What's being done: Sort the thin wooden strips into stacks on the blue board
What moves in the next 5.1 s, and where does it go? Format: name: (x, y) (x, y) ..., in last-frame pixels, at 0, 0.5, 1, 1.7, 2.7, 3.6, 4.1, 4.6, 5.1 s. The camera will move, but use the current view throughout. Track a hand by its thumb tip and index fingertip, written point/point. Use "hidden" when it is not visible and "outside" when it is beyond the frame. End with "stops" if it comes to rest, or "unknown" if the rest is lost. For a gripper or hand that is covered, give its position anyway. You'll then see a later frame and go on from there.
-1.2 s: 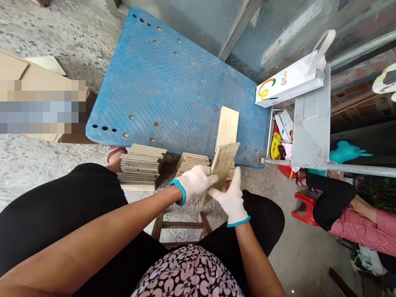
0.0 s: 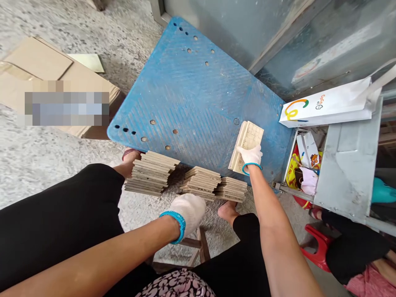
thin wooden strip: hidden hidden hidden (224, 205) (244, 203) (254, 149) (247, 144) (246, 148) (246, 148)
left hand: (203, 226)/(202, 211) (199, 221)/(199, 209) (202, 216)/(201, 208) (202, 218)/(201, 212) (231, 214)/(225, 217) (214, 225)/(212, 218) (210, 221)/(210, 211) (210, 215)/(208, 208) (208, 218)/(206, 212)
right hand: (238, 149)/(258, 147) (237, 145)/(256, 145) (231, 194)/(255, 192) (224, 197)/(247, 198) (222, 223)/(256, 197) (242, 150)/(264, 144) (239, 144)/(258, 143) (253, 149)/(270, 149) (223, 198)/(249, 199)

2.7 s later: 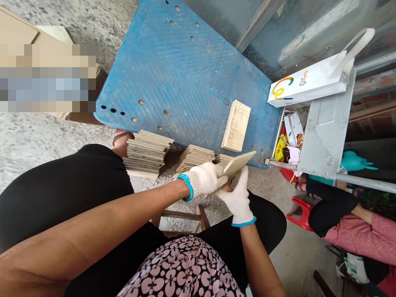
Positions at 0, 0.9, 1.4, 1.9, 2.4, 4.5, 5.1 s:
thin wooden strip: (235, 166) (242, 123) (237, 121) stops
thin wooden strip: hidden hidden hidden hidden (220, 175) (234, 152) (240, 122)
left hand: (225, 179)/(219, 184) (210, 191)/(208, 187) (207, 189)/(206, 183) (205, 184)/(203, 180) (204, 187)/(202, 183) (228, 164)/(220, 172) (220, 169)/(216, 170)
right hand: (217, 190)/(246, 167) (232, 127)/(252, 122) (229, 124)/(247, 123) (242, 126)/(258, 127) (217, 175)/(241, 174) (216, 176)/(242, 157) (233, 129)/(251, 126)

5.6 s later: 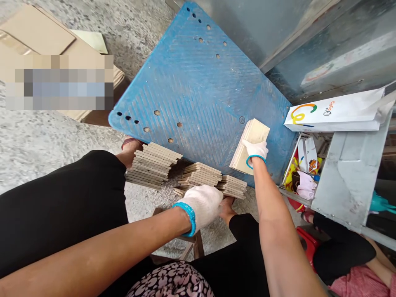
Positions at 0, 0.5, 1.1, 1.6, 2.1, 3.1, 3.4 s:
thin wooden strip: (252, 144) (254, 152) stops
thin wooden strip: hidden hidden hidden (232, 200) (256, 221) (253, 177) (258, 150)
left hand: (218, 208)/(214, 205) (219, 207)/(213, 203) (220, 205)/(213, 202) (218, 207)/(213, 202) (229, 219)/(232, 211) (242, 195)/(237, 192) (227, 212)/(222, 204)
right hand: (242, 142)/(260, 143) (254, 152)/(268, 155) (224, 192)/(249, 194) (232, 197)/(256, 197) (248, 232)/(293, 217) unknown

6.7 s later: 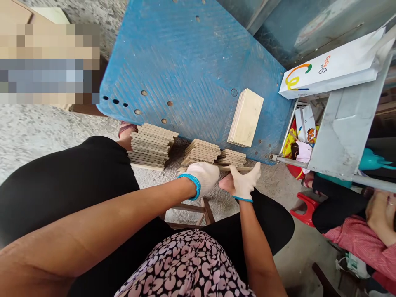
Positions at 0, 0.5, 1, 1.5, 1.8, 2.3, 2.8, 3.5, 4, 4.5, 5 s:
thin wooden strip: (234, 168) (248, 176) (241, 145) (253, 115) (248, 109) (245, 111) (246, 116) stops
thin wooden strip: hidden hidden hidden hidden hidden hidden hidden (225, 166) (246, 186) (243, 152) (250, 122)
left hand: (211, 180)/(212, 176) (231, 181)/(230, 177) (232, 161)/(228, 168) (228, 167)/(226, 167) (221, 173)/(217, 172) (219, 174)/(215, 173) (219, 171)/(214, 170) (214, 174)/(211, 172) (233, 180)/(234, 175) (234, 166)/(228, 169) (233, 162)/(229, 162)
right hand: (233, 165)/(260, 162) (243, 177)/(289, 163) (216, 174)/(244, 154) (240, 125)/(262, 123) (237, 118)/(260, 118) (243, 118)/(260, 119) (226, 162)/(248, 162) (228, 161)/(249, 161) (243, 180)/(286, 172) (221, 170)/(256, 153) (242, 130)/(265, 122)

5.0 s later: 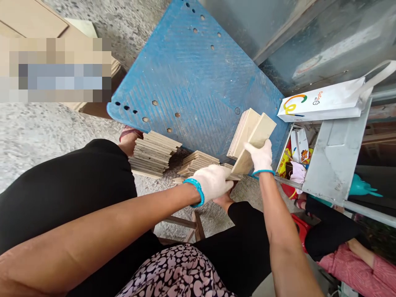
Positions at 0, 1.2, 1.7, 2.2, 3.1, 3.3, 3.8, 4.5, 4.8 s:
thin wooden strip: (255, 144) (247, 134) (247, 134) (247, 134) (247, 134) (247, 134) (247, 134) (247, 134) hidden
thin wooden strip: hidden hidden hidden (232, 182) (245, 168) (246, 162) (241, 135) (255, 136) (250, 134)
left hand: (233, 178)/(229, 177) (211, 188)/(208, 187) unknown
right hand: (242, 146)/(264, 141) (250, 154)/(262, 154) (220, 172)/(243, 174) (231, 178)/(252, 178) (220, 185)/(252, 170) (221, 181)/(253, 162) (237, 150)/(248, 135) (248, 135)/(261, 130) (245, 134)/(257, 131)

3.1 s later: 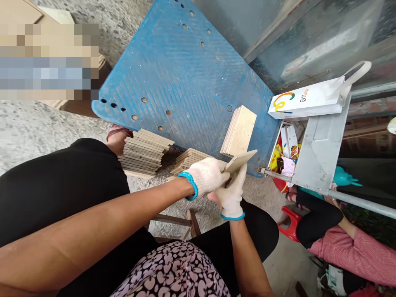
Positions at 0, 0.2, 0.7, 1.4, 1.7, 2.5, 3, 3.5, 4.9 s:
thin wooden strip: (238, 163) (238, 158) (233, 132) (246, 133) (242, 132) stops
thin wooden strip: hidden hidden hidden hidden hidden (219, 174) (213, 175) (236, 181) (244, 152)
left hand: (225, 176)/(222, 179) (229, 171)/(225, 173) (232, 150)/(233, 153) (221, 179)/(217, 175) (211, 182)/(207, 176) (202, 189)/(200, 184) (198, 191)/(197, 187) (216, 185)/(216, 180) (236, 171)/(232, 175)
right hand: (214, 182)/(245, 166) (215, 177)/(245, 159) (230, 147)/(241, 132) (240, 132)/(253, 127) (237, 132)/(249, 129) (228, 171)/(243, 172) (216, 168)/(238, 169) (235, 182)/(263, 179) (220, 173)/(234, 156)

